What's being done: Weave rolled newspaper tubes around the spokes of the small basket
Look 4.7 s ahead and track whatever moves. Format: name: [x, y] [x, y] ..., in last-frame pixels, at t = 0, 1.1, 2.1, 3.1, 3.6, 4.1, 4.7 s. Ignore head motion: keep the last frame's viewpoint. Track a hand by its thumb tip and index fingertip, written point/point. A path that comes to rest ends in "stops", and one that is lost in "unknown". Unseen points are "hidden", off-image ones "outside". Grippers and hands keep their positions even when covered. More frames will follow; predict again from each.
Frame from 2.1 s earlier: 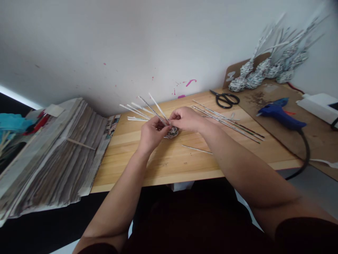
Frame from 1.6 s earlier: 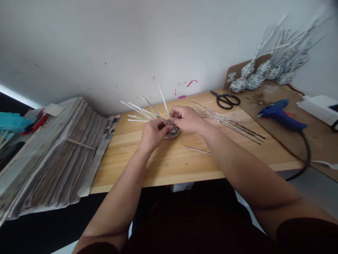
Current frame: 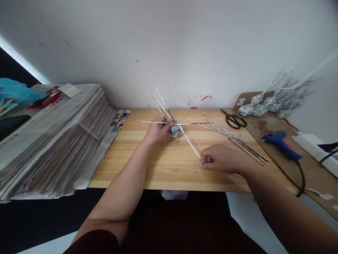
thin rolled newspaper tube: [217, 169] [205, 139] hidden hidden hidden hidden hidden
left hand: [175, 124]/[170, 125] [179, 131]/[176, 133] [177, 132]/[178, 133] [180, 131]/[178, 124] [179, 131]/[177, 124] [181, 130]/[178, 126] [184, 128]/[179, 126]
right hand: [207, 167]/[207, 167] [183, 127]/[180, 129] [185, 125]/[183, 124] [181, 128]/[184, 127] [182, 132]/[184, 128] [182, 132]/[182, 129] [180, 124]/[184, 125]

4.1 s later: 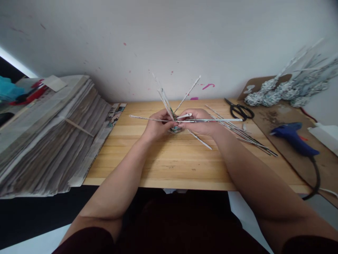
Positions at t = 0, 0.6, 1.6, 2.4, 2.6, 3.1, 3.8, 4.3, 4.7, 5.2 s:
left hand: [178, 124]/[174, 119] [181, 122]/[176, 119] [175, 121]/[176, 125] [171, 122]/[170, 116] [171, 121]/[170, 117] [171, 121]/[174, 113] [177, 115]/[170, 116] [177, 118]/[173, 114] [176, 123]/[173, 121] [177, 120]/[175, 118]
right hand: [178, 126]/[179, 122] [177, 117]/[181, 118] [180, 117]/[176, 118] [181, 118]/[177, 118] [179, 119]/[176, 119] [177, 118]/[174, 118] [180, 117]/[180, 116] [178, 118]/[182, 118] [179, 119]/[180, 118] [179, 122]/[178, 120]

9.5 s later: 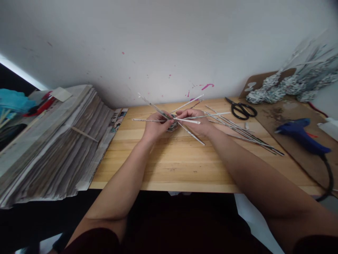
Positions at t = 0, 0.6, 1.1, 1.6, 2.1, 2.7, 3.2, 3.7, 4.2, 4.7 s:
left hand: [176, 121]/[172, 119] [176, 121]/[173, 120] [174, 119]/[174, 120] [174, 120]/[173, 121] [175, 121]/[173, 122] [176, 127]/[170, 127] [175, 126]/[171, 125] [175, 125]/[172, 125] [178, 125]/[174, 123] [173, 123]/[172, 121]
right hand: [176, 121]/[178, 119] [175, 120]/[179, 116] [176, 118]/[180, 117] [177, 114]/[184, 114] [176, 117]/[178, 116] [173, 126]/[174, 126] [173, 123]/[171, 121] [173, 122]/[174, 122] [175, 123]/[177, 121] [171, 137]/[173, 123]

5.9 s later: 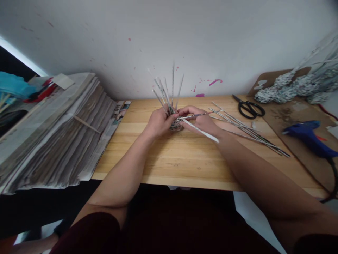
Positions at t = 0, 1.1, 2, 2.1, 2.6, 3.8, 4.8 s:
left hand: [177, 115]/[175, 114] [179, 117]/[176, 118] [176, 122]/[175, 122] [176, 122]/[175, 123] [179, 124]/[174, 123] [179, 126]/[175, 121] [178, 123]/[174, 123]
right hand: [179, 123]/[179, 117] [183, 115]/[182, 118] [184, 120]/[185, 122] [184, 124]/[184, 125] [182, 117]/[184, 118] [186, 114]/[189, 116] [190, 133]/[186, 133]

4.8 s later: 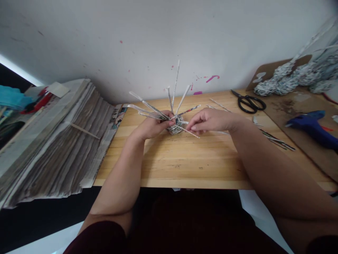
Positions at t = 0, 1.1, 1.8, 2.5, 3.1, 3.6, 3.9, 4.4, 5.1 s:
left hand: [175, 123]/[172, 123] [178, 125]/[175, 121] [177, 122]/[173, 120] [178, 123]/[177, 118] [182, 121]/[177, 121] [178, 116]/[174, 118] [178, 118]/[177, 118] [180, 124]/[177, 121] [173, 113]/[170, 108]
right hand: [188, 132]/[185, 133] [174, 119]/[176, 121] [184, 121]/[186, 120] [177, 114]/[181, 111] [187, 105]/[187, 111] [185, 106]/[186, 110] [181, 111]/[180, 114] [178, 112]/[177, 117] [178, 113]/[177, 117]

